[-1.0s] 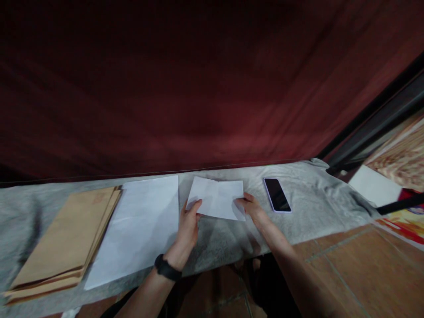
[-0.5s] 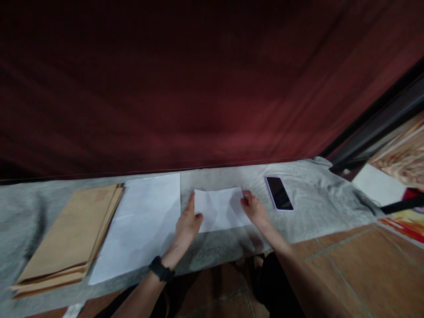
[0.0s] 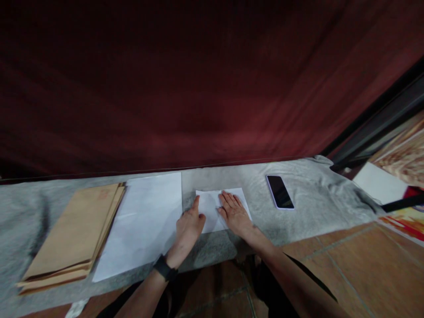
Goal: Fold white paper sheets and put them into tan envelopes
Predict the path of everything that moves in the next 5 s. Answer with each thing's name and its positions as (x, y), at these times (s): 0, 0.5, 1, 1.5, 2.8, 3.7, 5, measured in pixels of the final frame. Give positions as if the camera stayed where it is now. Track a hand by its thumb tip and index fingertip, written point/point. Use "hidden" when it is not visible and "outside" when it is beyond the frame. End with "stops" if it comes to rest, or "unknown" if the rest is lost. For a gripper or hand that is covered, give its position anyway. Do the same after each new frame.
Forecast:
left hand: (198, 215)/(196, 197) (229, 212)/(223, 195) (228, 213)/(221, 197) (227, 214)/(222, 198) (222, 217)/(225, 202) (218, 215)/(219, 200) (220, 208)/(219, 194)
right hand: (220, 210)/(219, 197) (225, 212)/(219, 199) (231, 208)/(230, 195) (231, 207)/(230, 195) (234, 210)/(234, 196) (224, 211)/(224, 197) (232, 210)/(232, 196)

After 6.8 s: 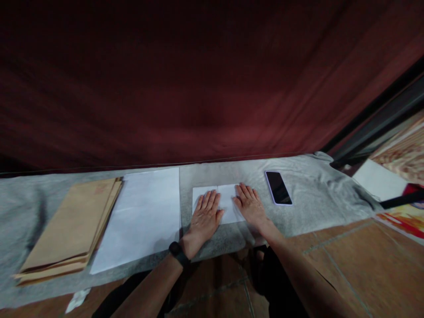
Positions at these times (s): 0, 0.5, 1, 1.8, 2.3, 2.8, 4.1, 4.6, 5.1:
left hand: (222, 211)/(220, 196) (214, 210)/(210, 194) (223, 225)/(223, 207) (223, 226)/(223, 208) (221, 224)/(221, 205) (217, 222)/(217, 204) (214, 237)/(208, 217) (217, 223)/(217, 205) (212, 208)/(207, 195)
right hand: (235, 199)/(238, 187) (238, 199)/(241, 187) (226, 220)/(223, 203) (243, 211)/(242, 197) (229, 222)/(226, 205) (233, 220)/(232, 204) (232, 220)/(236, 205) (227, 211)/(227, 197) (227, 205)/(227, 192)

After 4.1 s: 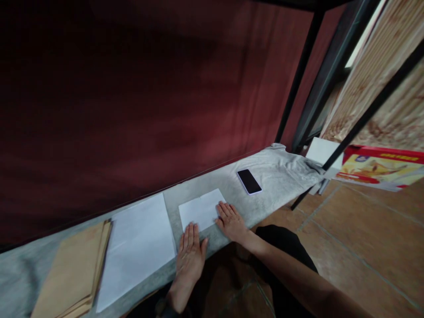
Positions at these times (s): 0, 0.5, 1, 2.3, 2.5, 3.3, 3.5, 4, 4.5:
left hand: (205, 241)/(196, 226) (204, 227)/(201, 212) (199, 217)/(193, 207) (200, 212)/(194, 203) (199, 212)/(192, 203) (204, 218)/(200, 205) (202, 218)/(196, 206) (199, 218)/(193, 208) (224, 227)/(210, 207)
right hand: (217, 220)/(217, 207) (210, 214)/(209, 204) (211, 210)/(209, 199) (213, 204)/(213, 193) (218, 201)/(218, 191) (212, 213)/(208, 202) (216, 209)/(215, 197) (223, 200)/(223, 198) (219, 201)/(221, 205)

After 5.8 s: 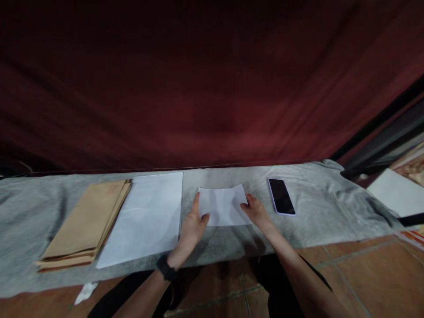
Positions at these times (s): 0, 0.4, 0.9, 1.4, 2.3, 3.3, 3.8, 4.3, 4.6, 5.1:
folded white paper sheet: (223, 207) (222, 209) (223, 209) (223, 209) (222, 209) (223, 208) (224, 208) (233, 192) (229, 198) (229, 202)
left hand: (206, 214)/(200, 196) (207, 220)/(203, 209) (222, 223)/(222, 206) (223, 224)/(222, 207) (221, 214)/(223, 200) (213, 207)/(209, 194) (214, 207)/(207, 194) (221, 209)/(219, 192) (224, 220)/(229, 203) (221, 222)/(230, 213)
right hand: (242, 206)/(240, 202) (238, 203)/(238, 190) (225, 216)/(222, 203) (233, 212)/(234, 199) (228, 214)/(224, 201) (244, 205)/(245, 196) (245, 207)/(245, 210) (246, 204)/(246, 200) (241, 211)/(239, 209) (246, 218)/(242, 211)

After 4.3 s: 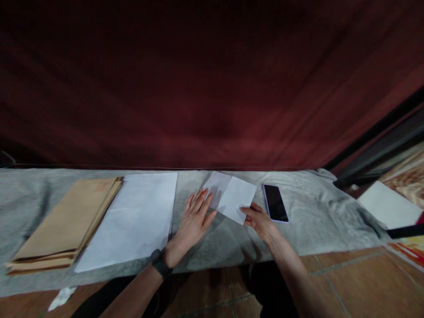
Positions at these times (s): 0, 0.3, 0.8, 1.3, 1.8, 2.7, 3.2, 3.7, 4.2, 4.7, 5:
folded white paper sheet: (227, 196) (223, 203) (223, 207) (223, 212) (220, 205) (215, 211) stops
left hand: (214, 213)/(214, 196) (217, 226)/(223, 208) (213, 227)/(223, 217) (212, 232)/(221, 223) (205, 222)/(207, 229) (197, 219)/(200, 210) (214, 227)/(216, 209) (203, 224)/(201, 207) (199, 222)/(200, 207) (210, 215)/(209, 202) (221, 217)/(215, 200)
right hand: (240, 210)/(240, 206) (235, 217)/(233, 214) (239, 224)/(235, 216) (243, 221)/(241, 214) (238, 207)/(236, 206) (232, 206)/(231, 200) (211, 219)/(209, 204) (221, 225)/(224, 207) (226, 214)/(228, 202) (214, 215)/(211, 202) (217, 215)/(214, 201)

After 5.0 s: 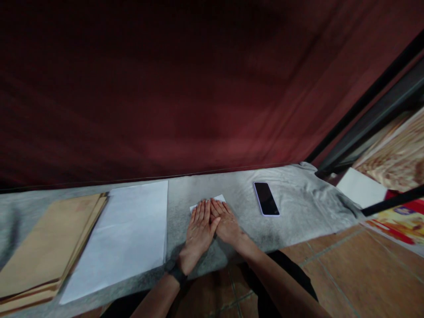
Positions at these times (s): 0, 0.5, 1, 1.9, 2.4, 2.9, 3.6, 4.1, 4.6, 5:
folded white paper sheet: (209, 212) (209, 212) (208, 214) (208, 212) (208, 213) (209, 213) (216, 208) (214, 219) stops
left hand: (216, 220)/(209, 204) (208, 222)/(200, 206) (202, 223)/(196, 208) (214, 230)/(212, 212) (201, 232)/(201, 218) (195, 235)/(206, 225) (197, 210)/(197, 212) (195, 217)/(197, 205) stops
right hand: (212, 219)/(208, 205) (223, 209)/(223, 197) (223, 213)/(222, 199) (220, 218)/(221, 203) (224, 216)/(224, 202) (224, 215)/(224, 203) (232, 199)/(230, 203) (230, 208)/(227, 200) (215, 219)/(211, 207) (208, 229)/(205, 214)

